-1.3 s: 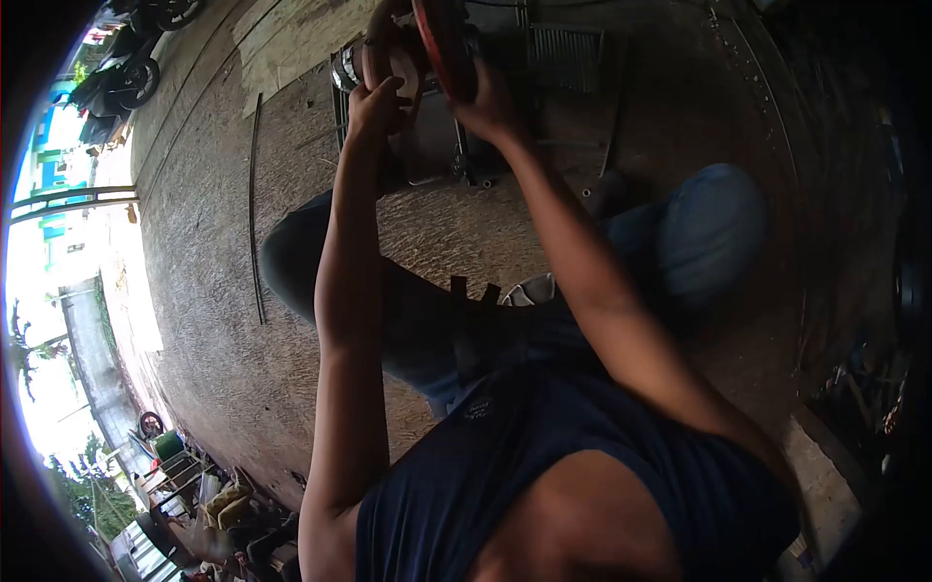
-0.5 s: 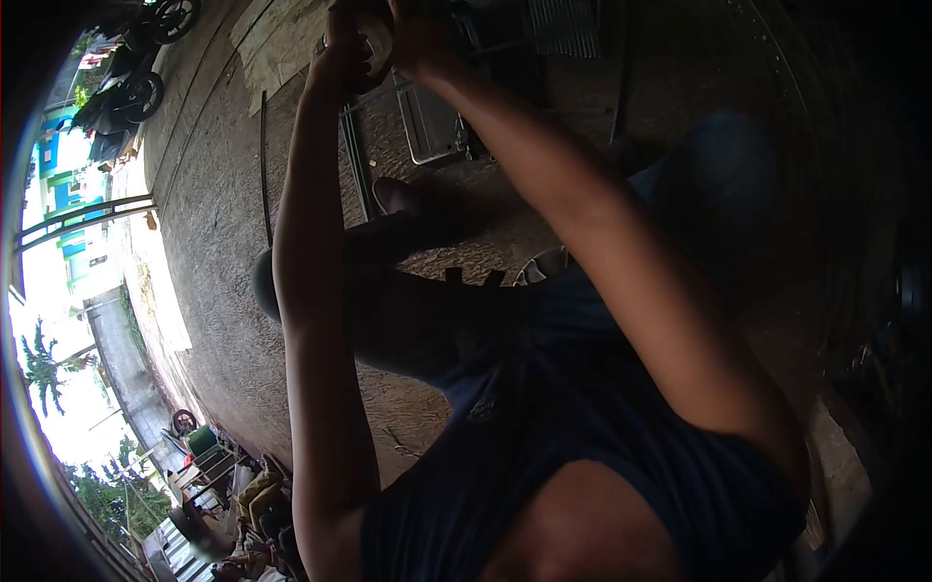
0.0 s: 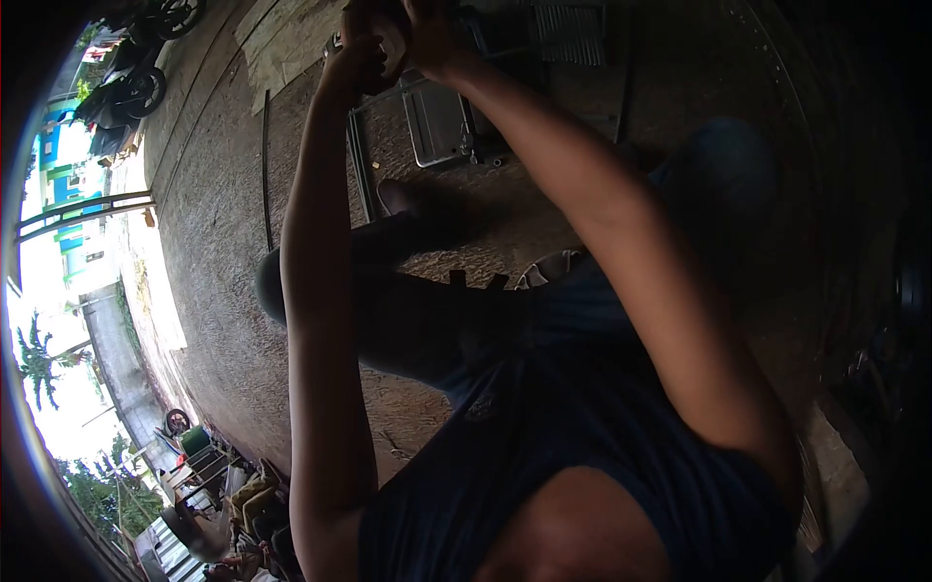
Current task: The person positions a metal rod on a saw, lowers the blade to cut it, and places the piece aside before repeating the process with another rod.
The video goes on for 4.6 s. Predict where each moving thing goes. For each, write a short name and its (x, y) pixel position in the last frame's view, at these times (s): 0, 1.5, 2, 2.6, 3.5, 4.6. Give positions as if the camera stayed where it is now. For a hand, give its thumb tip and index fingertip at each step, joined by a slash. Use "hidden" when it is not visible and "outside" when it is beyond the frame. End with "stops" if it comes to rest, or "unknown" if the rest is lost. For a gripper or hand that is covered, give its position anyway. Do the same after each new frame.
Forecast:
red chop saw head with handle: (393, 29) (402, 22) (404, 31) (407, 35) (410, 36) (416, 45)
left hand: (372, 38)/(380, 41) (375, 44)/(380, 47) (380, 53)/(384, 56) (386, 58)/(389, 63) (390, 65)/(394, 69) (400, 76)/(397, 79)
right hand: (411, 46)/(432, 13) (408, 26)/outside (422, 41)/(431, 7) (423, 41)/outside (427, 47)/(416, 7) (432, 60)/(417, 22)

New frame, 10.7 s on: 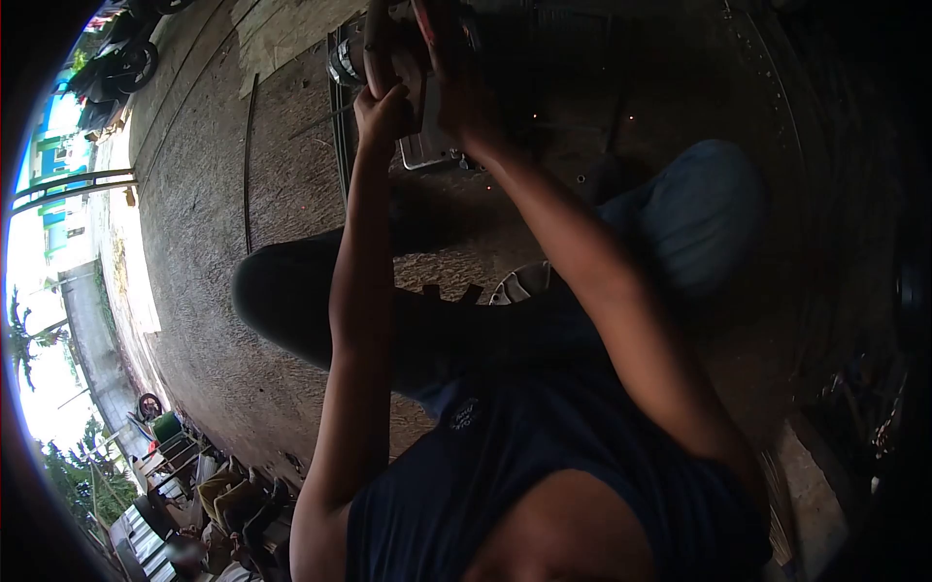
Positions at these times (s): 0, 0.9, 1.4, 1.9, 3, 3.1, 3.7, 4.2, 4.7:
red chop saw head with handle: (415, 51) (407, 30) outside (400, 17) outside outside outside outside outside
short gray metal rod: hidden hidden (519, 52) (519, 52) (541, 21) (551, 13) outside (544, 27) (527, 24)
left hand: (404, 88)/(402, 88) (386, 54)/(380, 62) outside outside outside outside outside outside outside
right hand: (453, 91)/(439, 42) (436, 68)/(422, 12) (383, 11)/outside outside (540, 36)/(536, 31) (555, 27)/(549, 22) (558, 21)/(548, 10) (546, 39)/(549, 39) (531, 36)/(532, 34)

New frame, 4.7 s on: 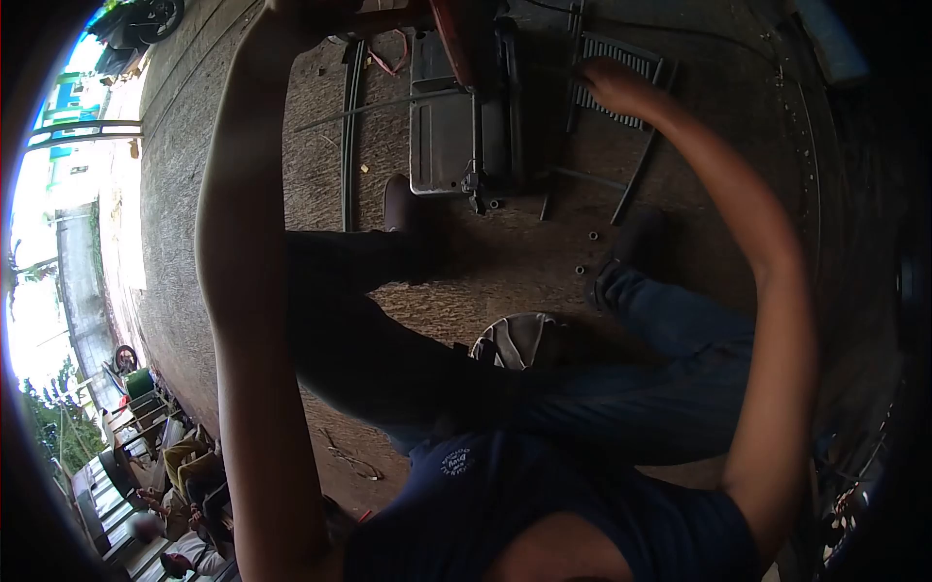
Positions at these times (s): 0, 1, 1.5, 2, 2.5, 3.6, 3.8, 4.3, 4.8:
red chop saw head with handle: (437, 20) (444, 32) (445, 33) (445, 29) (446, 27) (446, 25) (446, 26) (444, 28) (451, 36)
short gray metal rod: (580, 74) (536, 67) (535, 67) (533, 63) (529, 60) (535, 65) (534, 67) (540, 83) (556, 104)
right hand: (577, 80)/(578, 76) (550, 79)/(537, 73) (552, 79)/(531, 68) (549, 74)/(530, 61) (545, 70)/(528, 58) (546, 78)/(523, 63) (544, 79)/(524, 63) (538, 86)/(533, 82) (558, 115)/(554, 116)

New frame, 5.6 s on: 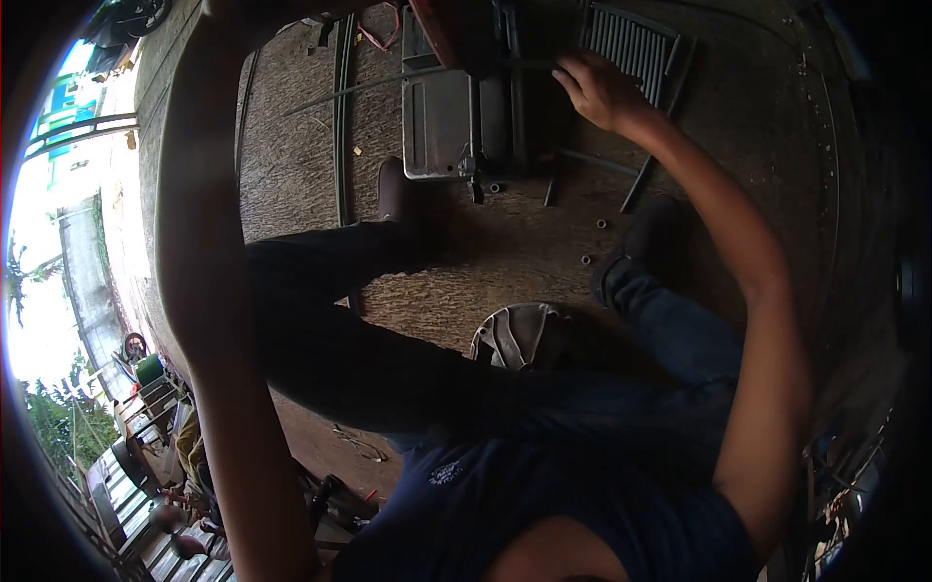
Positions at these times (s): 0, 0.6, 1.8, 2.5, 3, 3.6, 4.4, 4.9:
short gray metal rod: (545, 65) (536, 56) (554, 87) (534, 53) (534, 57) (527, 76) (540, 65) (612, 60)
right hand: (555, 73)/(553, 61) (547, 59)/(525, 45) (560, 102)/(555, 96) (540, 59)/(528, 48) (547, 62)/(532, 50) (534, 85)/(532, 78) (545, 75)/(539, 71) (621, 44)/(617, 46)

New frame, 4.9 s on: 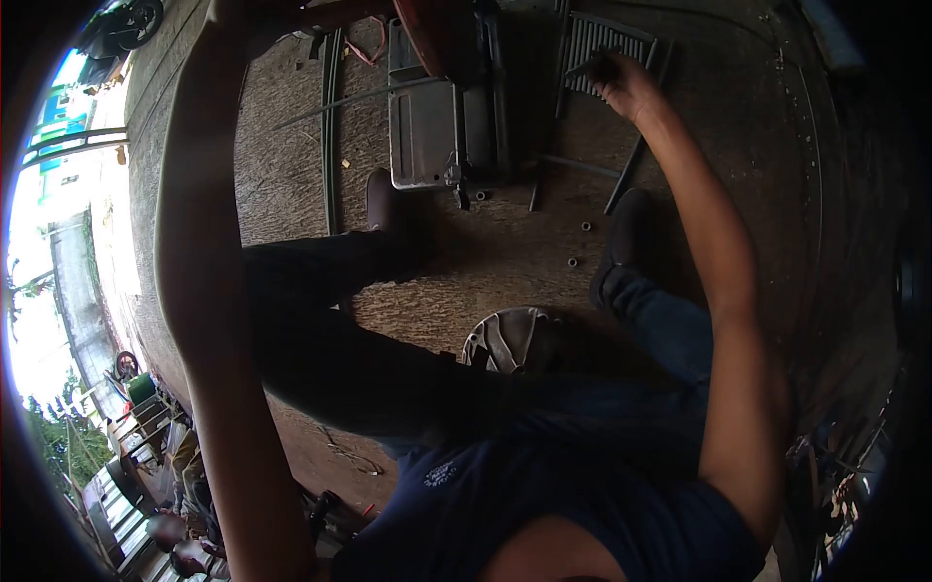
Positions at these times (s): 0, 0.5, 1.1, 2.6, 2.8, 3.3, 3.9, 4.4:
red chop saw head with handle: (411, 19) (409, 17) (410, 14) (419, 29) (419, 32) (422, 37) stops
short gray metal rod: (590, 65) (584, 60) (574, 90) (519, 104) (508, 106) (495, 110) stops
right hand: (598, 50)/(594, 51) (599, 48)/(591, 50) (577, 72)/(574, 76) (513, 109)/(512, 103) (503, 110)/(507, 101) (493, 115)/(498, 108) (494, 115)/(498, 106) (491, 115)/(496, 125)

